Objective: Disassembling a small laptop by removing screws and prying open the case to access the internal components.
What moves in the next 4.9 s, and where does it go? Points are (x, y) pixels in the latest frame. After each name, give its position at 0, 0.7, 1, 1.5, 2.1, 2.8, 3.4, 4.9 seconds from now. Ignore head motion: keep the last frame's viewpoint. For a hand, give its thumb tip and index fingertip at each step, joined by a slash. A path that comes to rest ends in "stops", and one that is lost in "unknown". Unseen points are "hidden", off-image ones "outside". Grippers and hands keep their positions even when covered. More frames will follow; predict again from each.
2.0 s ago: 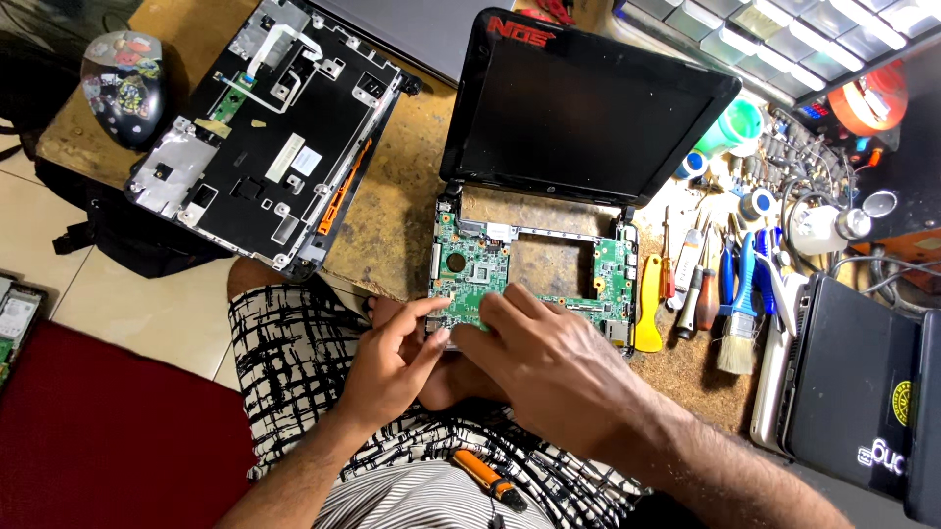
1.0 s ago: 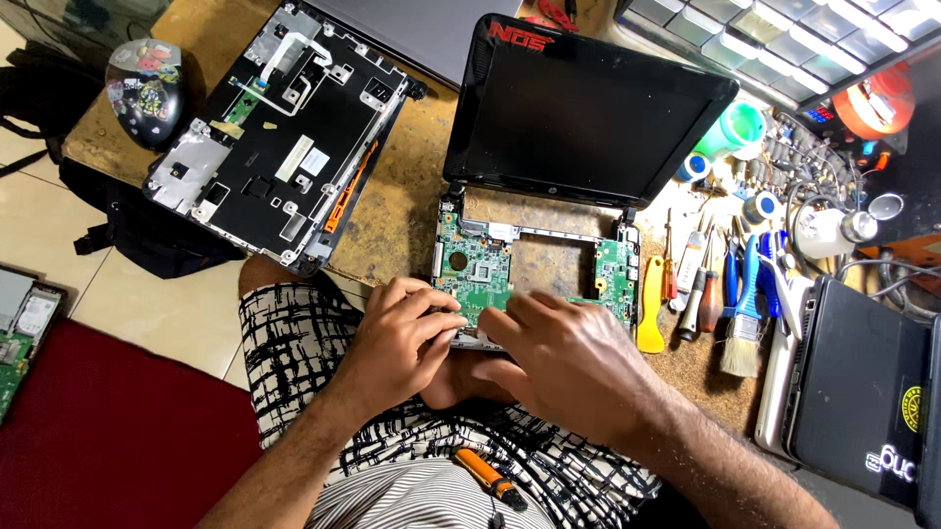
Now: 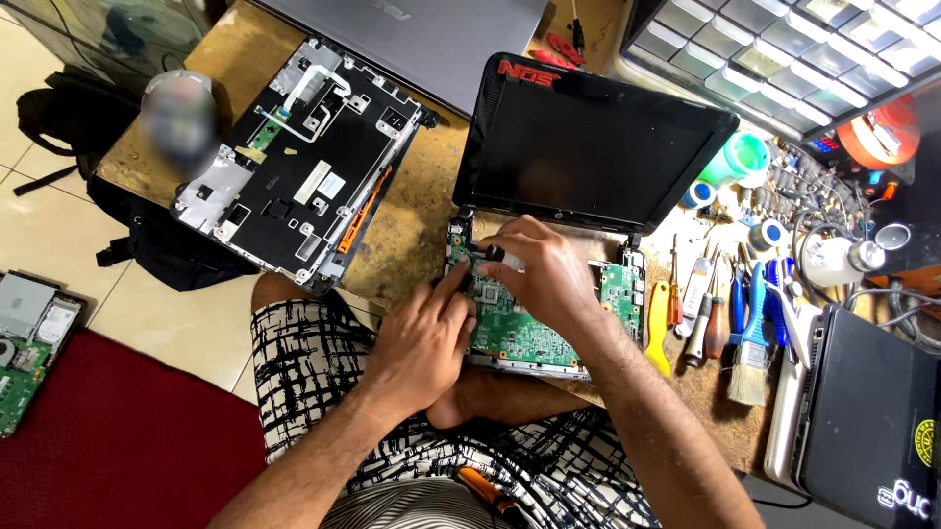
black and silver palmrest panel: (298, 159) (298, 159) (298, 159) (298, 159) (305, 165) (293, 159) (334, 61) (337, 77)
silver and black precision screwdriver: (490, 253) (477, 271) (486, 265) (505, 312) (508, 316) (506, 318) (500, 316) (519, 322)
left hand: (472, 319)/(464, 318) (473, 308)/(463, 307) (472, 301)/(466, 300) (390, 266)/(392, 268) (246, 268)/(255, 266) (274, 253)/(273, 248) (292, 120)/(294, 125) (482, 305)/(483, 256)
right hand: (485, 269)/(481, 246) (505, 252)/(493, 253) (511, 246)/(493, 240) (523, 302)/(506, 277) (516, 291)/(509, 285) (528, 313)/(510, 282) (519, 308)/(502, 278) (523, 290)/(519, 289)

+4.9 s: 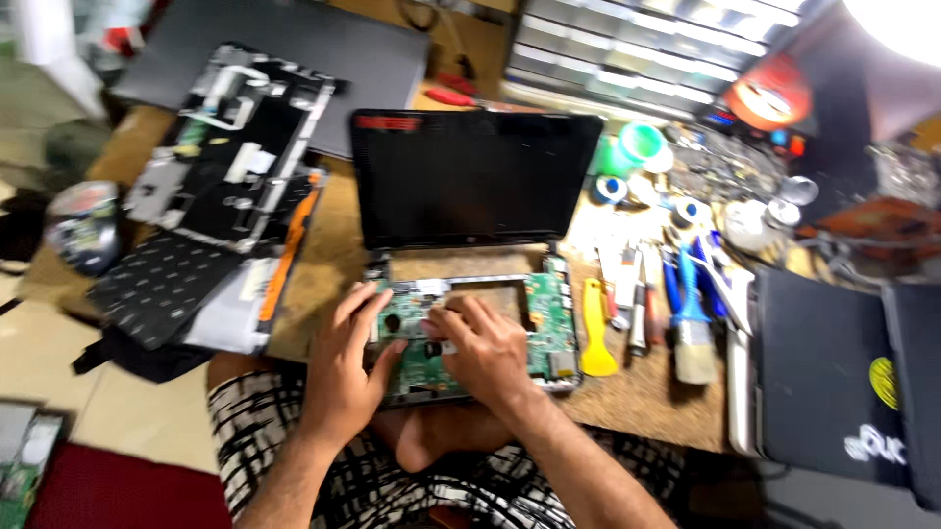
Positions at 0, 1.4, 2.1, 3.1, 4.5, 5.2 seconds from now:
silver and black precision screwdriver: (437, 348) (594, 319) stops
blue-handled paintbrush: (691, 316) (693, 305) (661, 309) (438, 396) (546, 324) (710, 303)
left hand: (399, 339)/(390, 291) (378, 321)/(363, 281) (393, 342)/(373, 294) (391, 351)/(349, 287) (387, 349)/(397, 327) (393, 347)/(400, 328)
right hand: (435, 316)/(430, 316) (680, 313)/(703, 304) (632, 294)/(631, 289) (433, 405)/(421, 393) (547, 331)/(555, 311) (726, 284)/(722, 278)

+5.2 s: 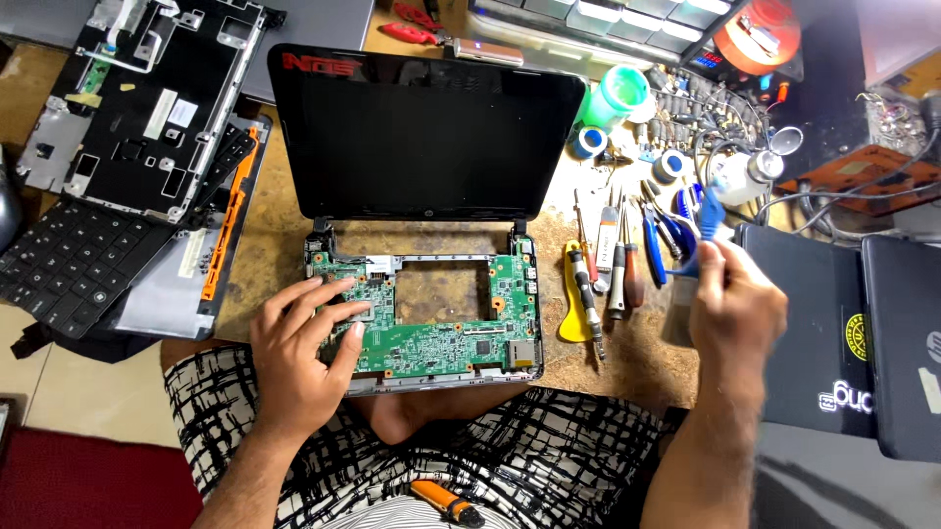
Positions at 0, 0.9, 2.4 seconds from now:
blue-handled paintbrush: (695, 267) (655, 266) (655, 266)
green motherboard: (416, 342) (416, 342) (493, 359)
left hand: (359, 326)/(366, 306) (365, 331)/(365, 302) (493, 405)/(493, 321)
right hand: (712, 246)/(707, 240) (479, 384)/(493, 313) (497, 381)/(538, 347)

